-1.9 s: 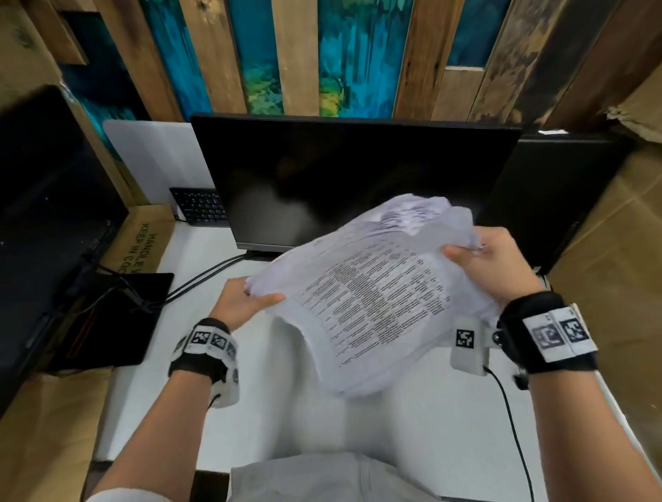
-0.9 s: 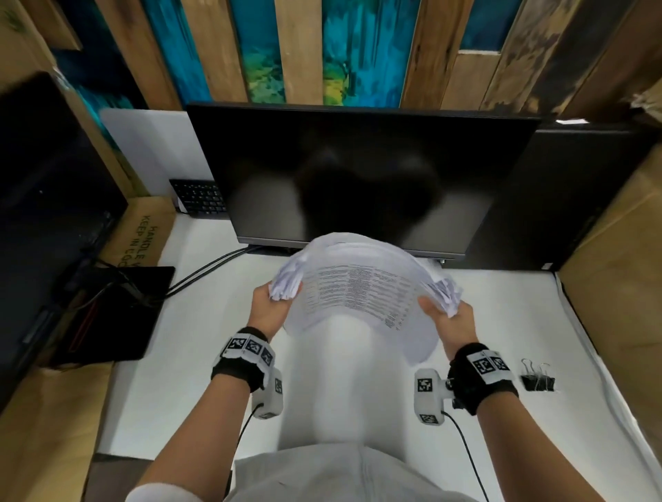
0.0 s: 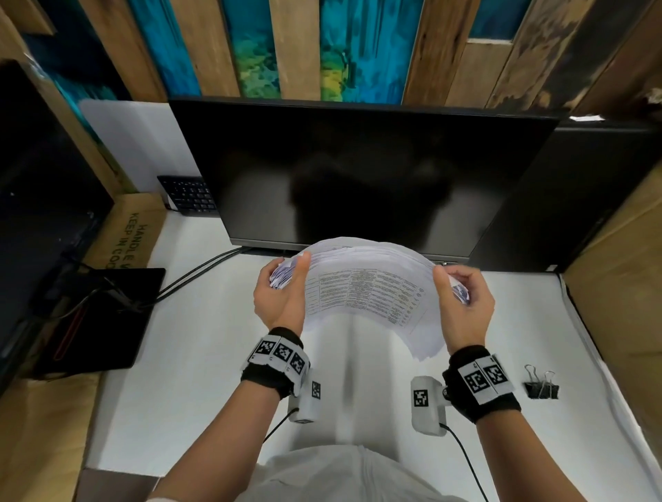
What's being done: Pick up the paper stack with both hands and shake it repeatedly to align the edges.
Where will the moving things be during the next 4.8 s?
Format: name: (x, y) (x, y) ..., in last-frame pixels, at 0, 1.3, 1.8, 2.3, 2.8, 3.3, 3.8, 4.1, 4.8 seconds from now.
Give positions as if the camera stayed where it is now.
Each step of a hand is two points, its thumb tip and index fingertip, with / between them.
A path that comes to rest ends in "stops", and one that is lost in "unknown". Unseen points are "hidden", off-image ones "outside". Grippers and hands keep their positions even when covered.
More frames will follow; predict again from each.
stack of printed white paper: (364, 287) (363, 298) (387, 283) (369, 297) (372, 298) (386, 300) (360, 282) (363, 287) (369, 247)
left hand: (305, 254)/(288, 260) (286, 259)/(287, 258) (322, 291)/(308, 252) (317, 305)/(311, 279) (315, 290)/(309, 274) (304, 271)/(305, 263) (344, 287)/(331, 249) (311, 232)/(314, 241) (334, 205)/(323, 199)
right hand: (439, 269)/(443, 273) (431, 316)/(432, 290) (457, 261)/(459, 253) (422, 320)/(432, 297) (436, 300)/(443, 287) (438, 280)/(435, 294) (404, 286)/(406, 250) (438, 243)/(430, 273) (416, 215)/(414, 221)

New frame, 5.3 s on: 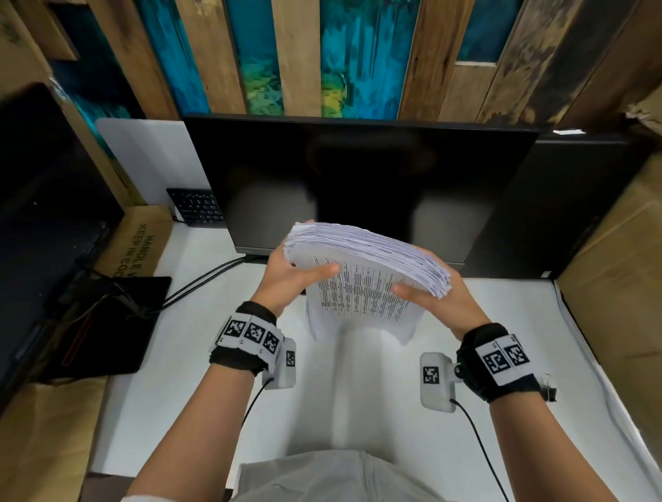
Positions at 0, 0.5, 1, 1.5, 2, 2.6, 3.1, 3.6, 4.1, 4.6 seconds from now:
stack of printed white paper: (362, 277) (373, 259) (362, 286) (377, 290) (360, 301) (360, 301) (359, 304) (354, 298) (355, 308) (363, 309)
left hand: (336, 269)/(317, 227) (339, 225)/(322, 203) (359, 239)/(359, 233) (276, 278)/(276, 271) (295, 275)/(297, 276) (296, 268)/(284, 269) (289, 266)/(282, 271) (306, 275)/(301, 268) (306, 294)/(300, 286) (312, 292)/(308, 282)
right hand: (394, 289)/(400, 248) (418, 229)/(413, 233) (395, 266)/(402, 268) (460, 250)/(450, 257) (433, 288)/(425, 288) (431, 287)/(434, 285) (438, 292)/(433, 289) (410, 310)/(406, 283) (415, 313)/(414, 304) (401, 285)/(402, 294)

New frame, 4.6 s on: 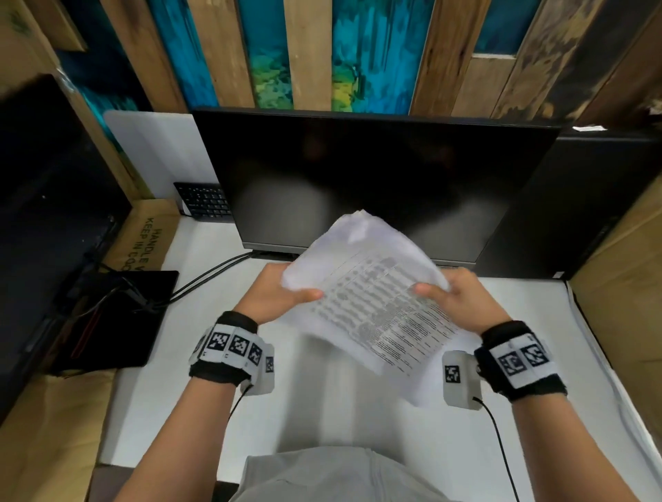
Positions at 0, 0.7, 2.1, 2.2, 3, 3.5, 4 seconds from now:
stack of printed white paper: (372, 308) (366, 291) (372, 313) (369, 336) (368, 342) (380, 327) (372, 300)
left hand: (320, 290)/(317, 280) (325, 245)/(326, 246) (323, 233)/(329, 229) (319, 235)/(326, 231) (370, 235)/(362, 267) (310, 309)/(314, 312) (290, 264)/(295, 260)
right hand: (411, 285)/(412, 295) (418, 255)/(403, 250) (428, 240)/(410, 245) (430, 244)/(410, 248) (386, 306)/(391, 296) (448, 274)/(436, 274) (463, 286)/(446, 274)

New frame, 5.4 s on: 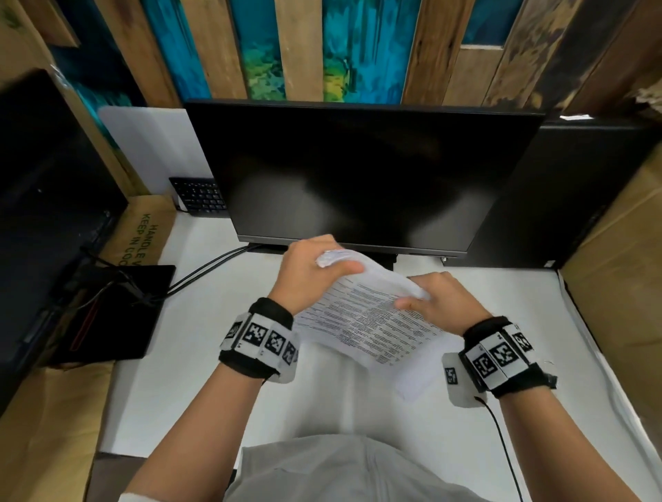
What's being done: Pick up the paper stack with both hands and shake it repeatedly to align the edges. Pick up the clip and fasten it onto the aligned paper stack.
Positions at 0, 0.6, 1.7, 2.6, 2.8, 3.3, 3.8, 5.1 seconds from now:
stack of printed white paper: (367, 321) (375, 246) (363, 289) (363, 288) (367, 300) (375, 366) (414, 376) (455, 379)
black binder clip: (551, 381) (551, 381) (551, 381) (551, 381) (551, 381) (551, 381) (536, 377) (472, 302)
left hand: (361, 261)/(347, 268) (314, 240)/(313, 224) (331, 241)/(328, 241) (331, 260)/(314, 253) (318, 243)/(326, 243) (339, 271)/(343, 288) (378, 288)/(374, 302) (443, 307)/(433, 321)
right hand: (392, 301)/(398, 300) (436, 245)/(429, 238) (409, 254)/(398, 239) (399, 271)/(394, 260) (424, 237)/(411, 252) (448, 292)/(438, 287) (541, 370)/(538, 374) (478, 298)/(472, 287)

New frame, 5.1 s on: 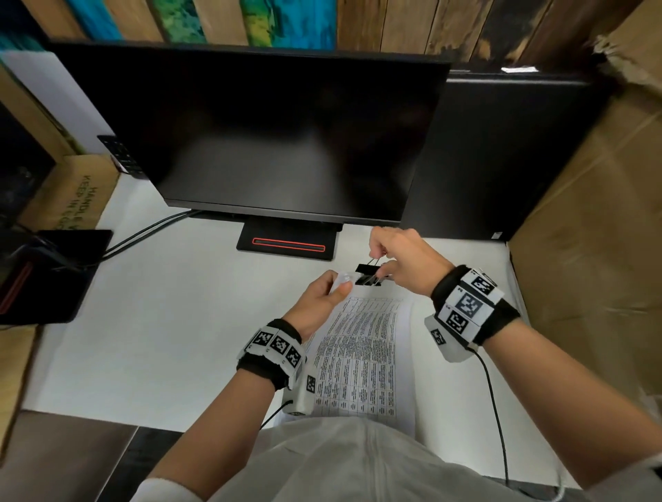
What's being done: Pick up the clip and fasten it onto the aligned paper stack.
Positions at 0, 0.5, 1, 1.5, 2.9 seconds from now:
stack of printed white paper: (360, 350) (359, 354) (354, 351) (348, 349) (304, 338)
black binder clip: (368, 274) (356, 285) (347, 276) (329, 272) (329, 272)
left hand: (354, 278)/(349, 292) (349, 291)/(343, 301) (346, 276)/(341, 269) (323, 266)/(320, 274) (260, 318)/(264, 322)
right hand: (391, 270)/(380, 258) (368, 279)/(365, 264) (352, 269)/(354, 266) (357, 332)/(323, 300) (352, 325)/(357, 323)

